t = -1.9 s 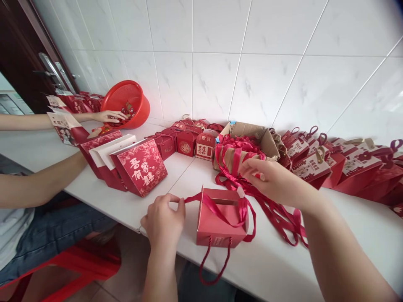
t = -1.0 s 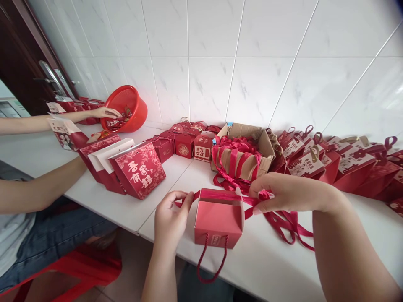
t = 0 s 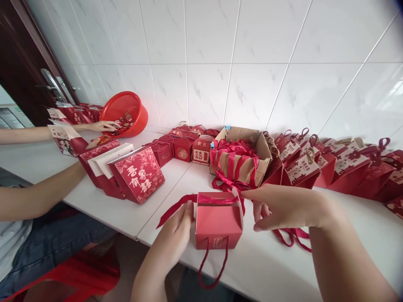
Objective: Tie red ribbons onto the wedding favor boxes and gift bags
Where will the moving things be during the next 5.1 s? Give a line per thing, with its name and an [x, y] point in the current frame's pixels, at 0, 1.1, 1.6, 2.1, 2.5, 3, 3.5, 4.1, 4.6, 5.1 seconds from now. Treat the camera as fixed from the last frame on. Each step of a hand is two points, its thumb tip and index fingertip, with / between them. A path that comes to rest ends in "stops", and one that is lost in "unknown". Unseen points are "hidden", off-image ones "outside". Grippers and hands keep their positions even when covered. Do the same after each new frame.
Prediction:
red favor box with red cord handles: [218, 221] [256, 221] [263, 204] [253, 191] [258, 183] [243, 184] [249, 183] stops
red satin ribbon: [215, 200] [254, 194] [264, 182] [252, 173] [254, 168] [243, 167] [250, 165] stops
right hand: [258, 230]/[243, 212] [324, 124]/[309, 134] [331, 125]/[331, 139] [305, 123]/[302, 130] [310, 111]/[311, 114] [299, 112]/[302, 113] [310, 107]/[313, 109] [320, 105]/[325, 107] [311, 107]/[314, 108] [312, 107]/[308, 110]

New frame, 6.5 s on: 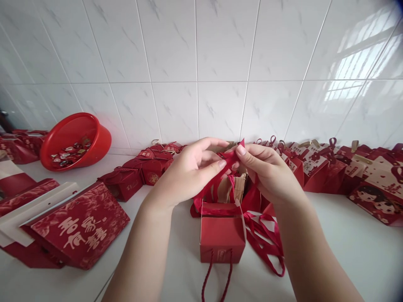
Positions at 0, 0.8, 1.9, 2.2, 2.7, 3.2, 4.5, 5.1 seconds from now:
red favor box with red cord handles: [222, 234] [222, 234] [223, 244] [221, 240] [222, 242] [221, 242] [224, 243] [224, 241]
red satin ribbon: [225, 168] [220, 171] [220, 211] [218, 214] [220, 220] [221, 218] [222, 223] [223, 222]
left hand: [232, 160]/[232, 148] [217, 146]/[221, 139] [155, 235]/[173, 224] [142, 247]/[156, 239] [184, 224]/[184, 214] [212, 220]/[213, 213] [220, 229]/[220, 219] [221, 227]/[219, 218]
right hand: [237, 150]/[225, 157] [228, 165]/[227, 178] [278, 227]/[294, 240] [284, 231]/[298, 244] [255, 218]/[259, 216] [229, 234]/[240, 236] [233, 231]/[251, 232] [235, 231]/[249, 232]

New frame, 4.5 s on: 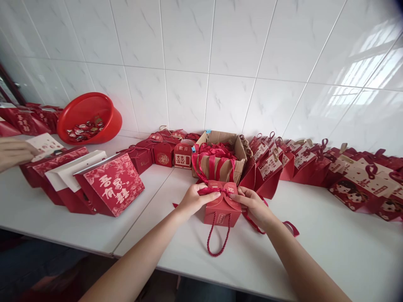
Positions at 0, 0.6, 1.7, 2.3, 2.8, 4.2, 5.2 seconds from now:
red favor box with red cord handles: [222, 205] [222, 203] [224, 203] [223, 203] [224, 204] [222, 207] [231, 205]
red satin ribbon: [222, 190] [223, 190] [226, 188] [225, 188] [226, 189] [232, 187] [238, 184]
left hand: [221, 193]/[220, 189] [221, 192]/[220, 189] [216, 189]/[210, 194] [215, 189]/[211, 192] [215, 190]/[205, 196] [211, 192]/[200, 200] [221, 193]/[214, 202]
right hand: [230, 195]/[244, 199] [232, 194]/[242, 198] [237, 185]/[244, 201] [237, 185]/[245, 201] [238, 187]/[246, 201] [235, 184]/[234, 184] [242, 181]/[244, 179]

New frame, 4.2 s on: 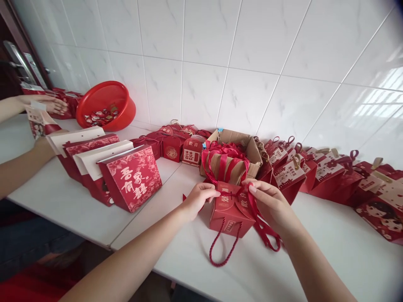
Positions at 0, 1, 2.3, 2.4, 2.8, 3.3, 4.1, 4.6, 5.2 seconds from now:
red favor box with red cord handles: [230, 211] [242, 212] [243, 210] [242, 212] [237, 215] [236, 214] [235, 219] [244, 228] [245, 223]
red satin ribbon: [246, 191] [252, 189] [249, 182] [247, 182] [244, 186] [247, 186] [246, 198] [245, 208] [244, 211]
left hand: [220, 193]/[207, 200] [231, 195]/[222, 205] [245, 182]/[243, 183] [244, 182]/[242, 185] [242, 191]/[240, 191] [240, 189]/[241, 192] [244, 197]/[242, 195] [245, 204]/[246, 203] [238, 193]/[238, 188]
right hand: [251, 188]/[248, 188] [258, 186]/[260, 184] [249, 186]/[251, 194] [249, 186]/[257, 188] [243, 194]/[242, 189] [245, 192]/[242, 198] [247, 195]/[241, 208] [250, 194]/[253, 197] [258, 207]/[240, 214]

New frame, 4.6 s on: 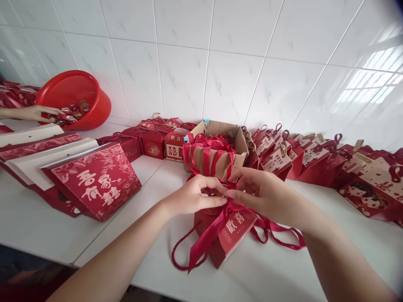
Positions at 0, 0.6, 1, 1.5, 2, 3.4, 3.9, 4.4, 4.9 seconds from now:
red favor box with red cord handles: [225, 230] [227, 224] [228, 225] [226, 225] [232, 229] [235, 232] [235, 232] [236, 233] [235, 235]
red satin ribbon: [227, 207] [223, 211] [222, 209] [222, 208] [227, 204] [227, 203] [230, 204] [231, 199] [231, 203]
left hand: [227, 202]/[229, 201] [220, 191]/[220, 184] [222, 194]/[215, 198] [222, 192]/[210, 195] [234, 200]/[221, 203] [236, 201]/[205, 195] [237, 208]/[208, 198] [237, 201]/[225, 204] [238, 209]/[212, 204]
right hand: [231, 191]/[235, 194] [240, 204]/[219, 216] [243, 206]/[220, 217] [243, 207]/[219, 219] [239, 196]/[236, 194] [239, 199]/[255, 205] [244, 190]/[263, 196] [246, 193]/[262, 200] [252, 197]/[261, 205]

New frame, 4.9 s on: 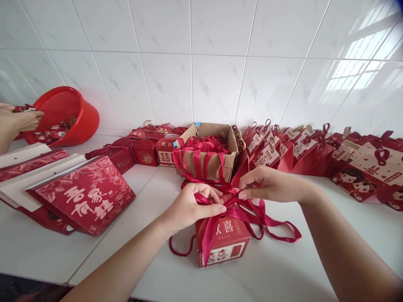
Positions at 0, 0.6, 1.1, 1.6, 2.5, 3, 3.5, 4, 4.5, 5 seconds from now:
red favor box with red cord handles: [222, 237] [220, 234] [275, 199] [310, 176] [330, 190] stops
red satin ribbon: [228, 204] [338, 178] stops
red favor box with gold cord handles: [166, 152] [166, 152] [166, 152] [166, 152] [166, 152] [169, 147] [156, 170] [188, 256] [181, 230] [171, 223]
red satin ribbon: hidden hidden hidden hidden hidden hidden hidden [247, 211] [225, 178] [220, 202]
left hand: [227, 210]/[203, 208] [170, 157]/[173, 167] [175, 170]/[167, 163] [176, 172]/[166, 164] [173, 172]/[163, 163] [166, 150]/[166, 135] [147, 152]/[146, 147] [186, 225]/[186, 222] [184, 209]/[175, 191] [177, 207]/[174, 200]
right hand: [239, 198]/[250, 203] [236, 257]/[206, 184] unknown

